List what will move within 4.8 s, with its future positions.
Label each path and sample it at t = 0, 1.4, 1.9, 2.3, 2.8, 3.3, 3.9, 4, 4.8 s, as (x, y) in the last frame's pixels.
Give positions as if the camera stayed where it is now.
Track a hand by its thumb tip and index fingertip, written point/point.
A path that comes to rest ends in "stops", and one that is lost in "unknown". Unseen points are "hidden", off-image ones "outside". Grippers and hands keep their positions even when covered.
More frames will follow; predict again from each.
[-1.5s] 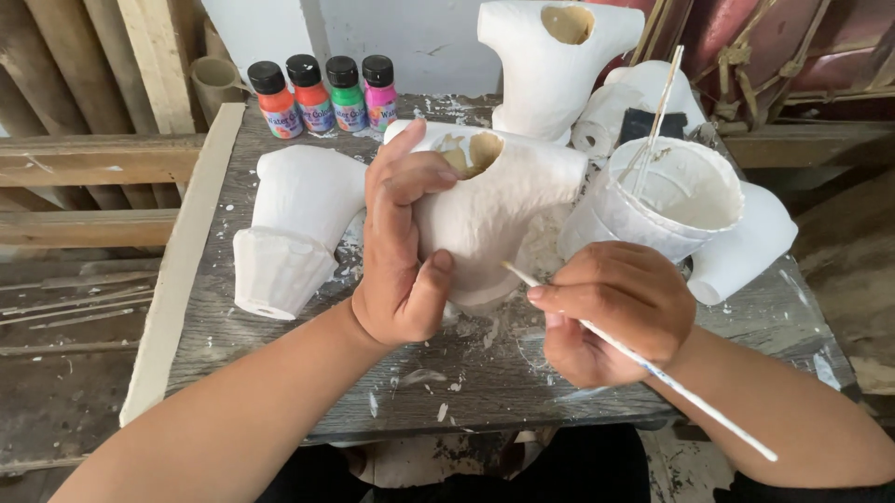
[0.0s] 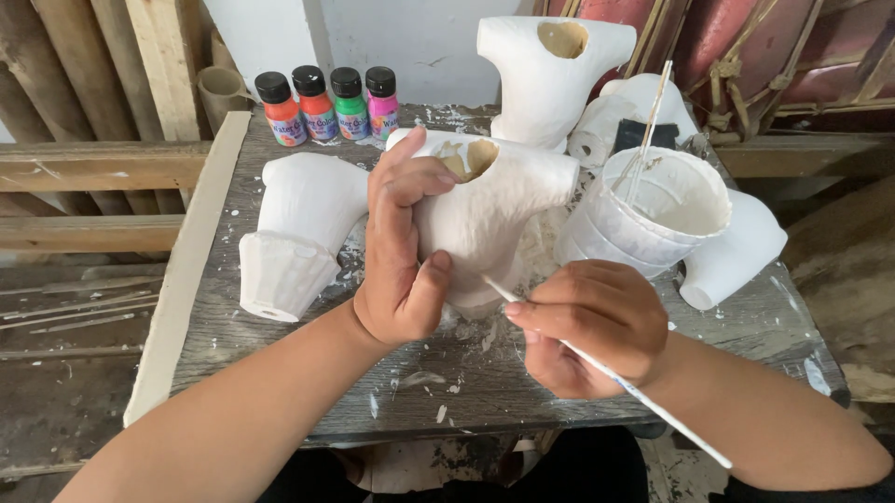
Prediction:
white shirt-shaped vase: (478, 214) (475, 209) (471, 207) (479, 210) (481, 217) (482, 221) (487, 228) stops
thin white paintbrush: (606, 370) (629, 330) (628, 330) (653, 333) (758, 327) (759, 153) (684, 167) (677, 162) (663, 199)
left hand: (440, 250)/(446, 189) (435, 246)/(439, 181) (432, 242)/(434, 180) (437, 249)/(442, 185) (440, 259)/(446, 195) (441, 262)/(448, 199) (446, 273)/(455, 210) (447, 271)/(460, 209) (449, 279)/(461, 214)
right hand: (533, 318)/(515, 310) (560, 267)/(537, 273) (554, 271)/(540, 277) (573, 269)/(554, 270) (669, 236)/(742, 262) (664, 172)/(680, 166) (634, 200)/(622, 180) (640, 199)/(652, 177) (655, 212)/(614, 210)

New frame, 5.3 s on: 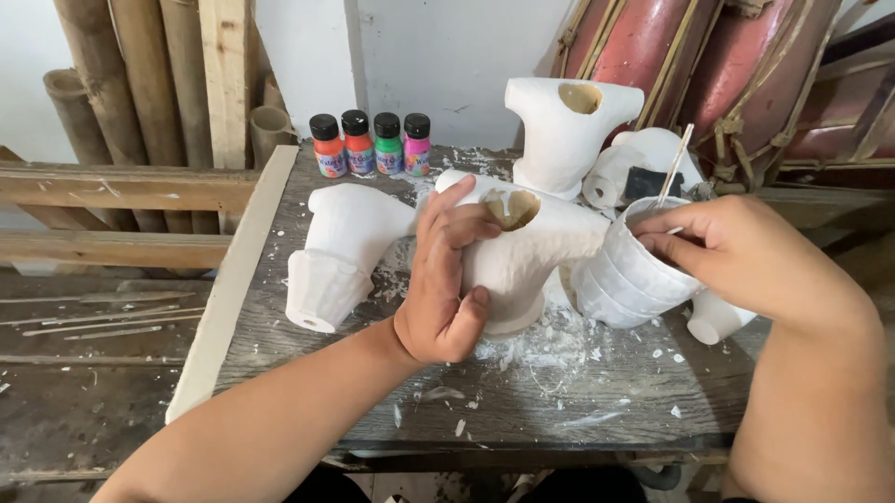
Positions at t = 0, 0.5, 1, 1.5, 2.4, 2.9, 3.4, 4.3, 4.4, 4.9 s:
white shirt-shaped vase: (512, 251) (508, 245) (511, 248) (511, 252) (506, 251) (507, 250) (486, 237) (490, 225) stops
thin white paintbrush: (667, 235) (656, 225) (654, 228) (657, 229) (657, 234) (664, 230) (747, 182) (642, 265) (646, 275) (622, 302)
left hand: (481, 288)/(493, 235) (478, 281)/(490, 227) (479, 285)/(492, 230) (478, 288)/(495, 236) (476, 287)/(489, 231) (475, 285)/(490, 231) (457, 260)/(462, 203) (453, 247)/(454, 190) stops
right hand: (657, 243)/(625, 243) (659, 235)/(633, 232) (645, 239)/(626, 234) (647, 240)/(625, 235) (653, 243)/(627, 242) (660, 240)/(632, 249) (847, 166)/(815, 166) (679, 272)/(627, 257) (629, 278)/(621, 270) (597, 290)/(561, 295)

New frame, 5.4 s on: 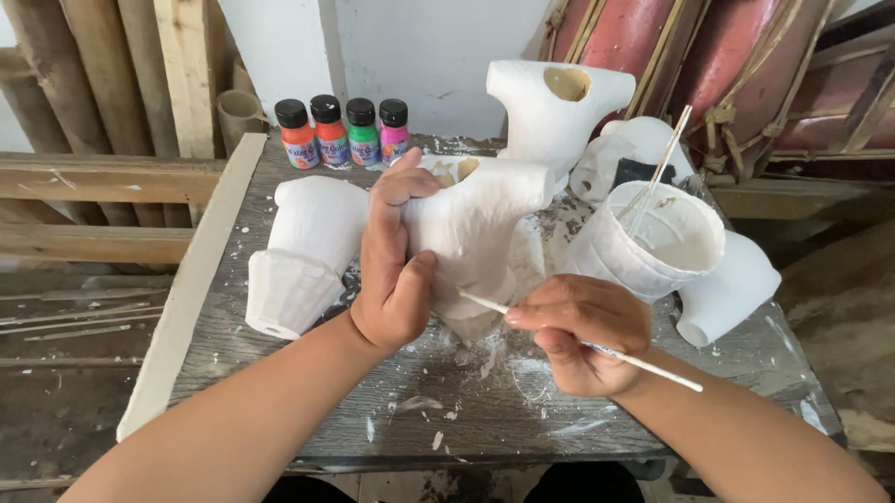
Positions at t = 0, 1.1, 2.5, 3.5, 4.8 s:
thin white paintbrush: (580, 341) (616, 334) (602, 360) (622, 323) (669, 348)
right hand: (540, 334)/(509, 321) (583, 305)/(545, 313) (518, 352)/(502, 325) (541, 276)/(527, 287) (590, 321)/(564, 301)

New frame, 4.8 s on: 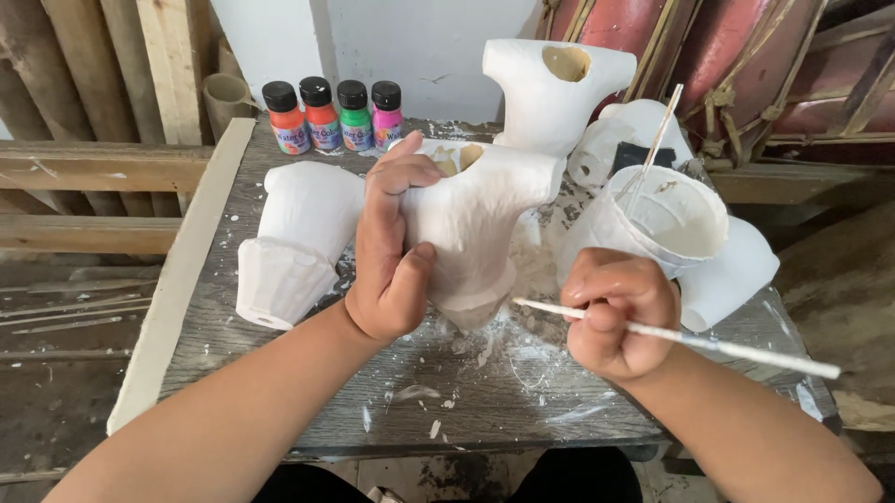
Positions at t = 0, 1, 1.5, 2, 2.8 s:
thin white paintbrush: (671, 335) (600, 300) (602, 243) (587, 328) (572, 341)
right hand: (590, 309)/(564, 288) (524, 282)/(526, 272) (549, 264)/(571, 255) (524, 315)/(508, 318) (515, 322)/(505, 314)

